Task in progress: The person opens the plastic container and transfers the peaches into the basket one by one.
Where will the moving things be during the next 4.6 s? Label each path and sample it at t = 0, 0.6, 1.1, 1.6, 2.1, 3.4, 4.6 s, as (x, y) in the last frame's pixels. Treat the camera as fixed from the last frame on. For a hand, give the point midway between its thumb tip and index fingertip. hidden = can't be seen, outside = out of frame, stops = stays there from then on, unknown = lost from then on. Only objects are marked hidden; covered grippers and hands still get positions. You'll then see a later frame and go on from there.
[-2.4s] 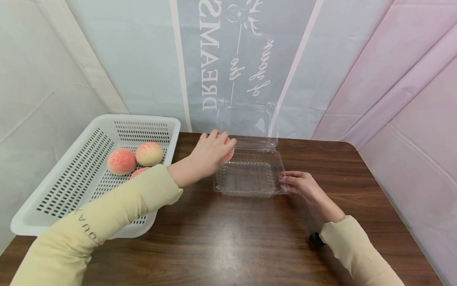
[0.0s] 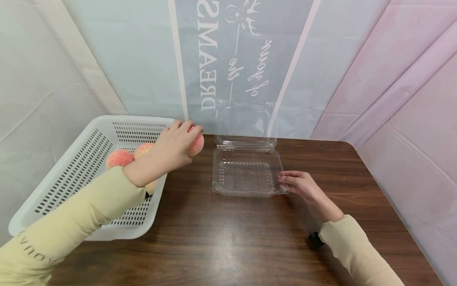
pink and yellow peach: (193, 142) (182, 141) (175, 140) (167, 141) (157, 142) (139, 149) (128, 160)
left hand: (198, 144) (188, 142) (181, 141) (170, 141) (161, 142) (146, 150) (131, 162)

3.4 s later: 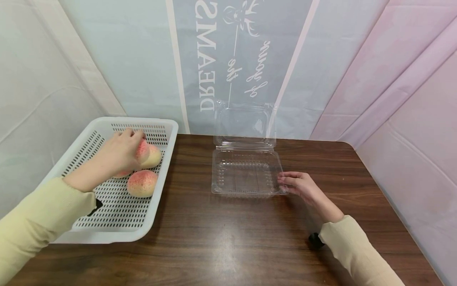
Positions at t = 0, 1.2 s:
pink and yellow peach: (138, 150) (126, 162)
left hand: (144, 151) (130, 164)

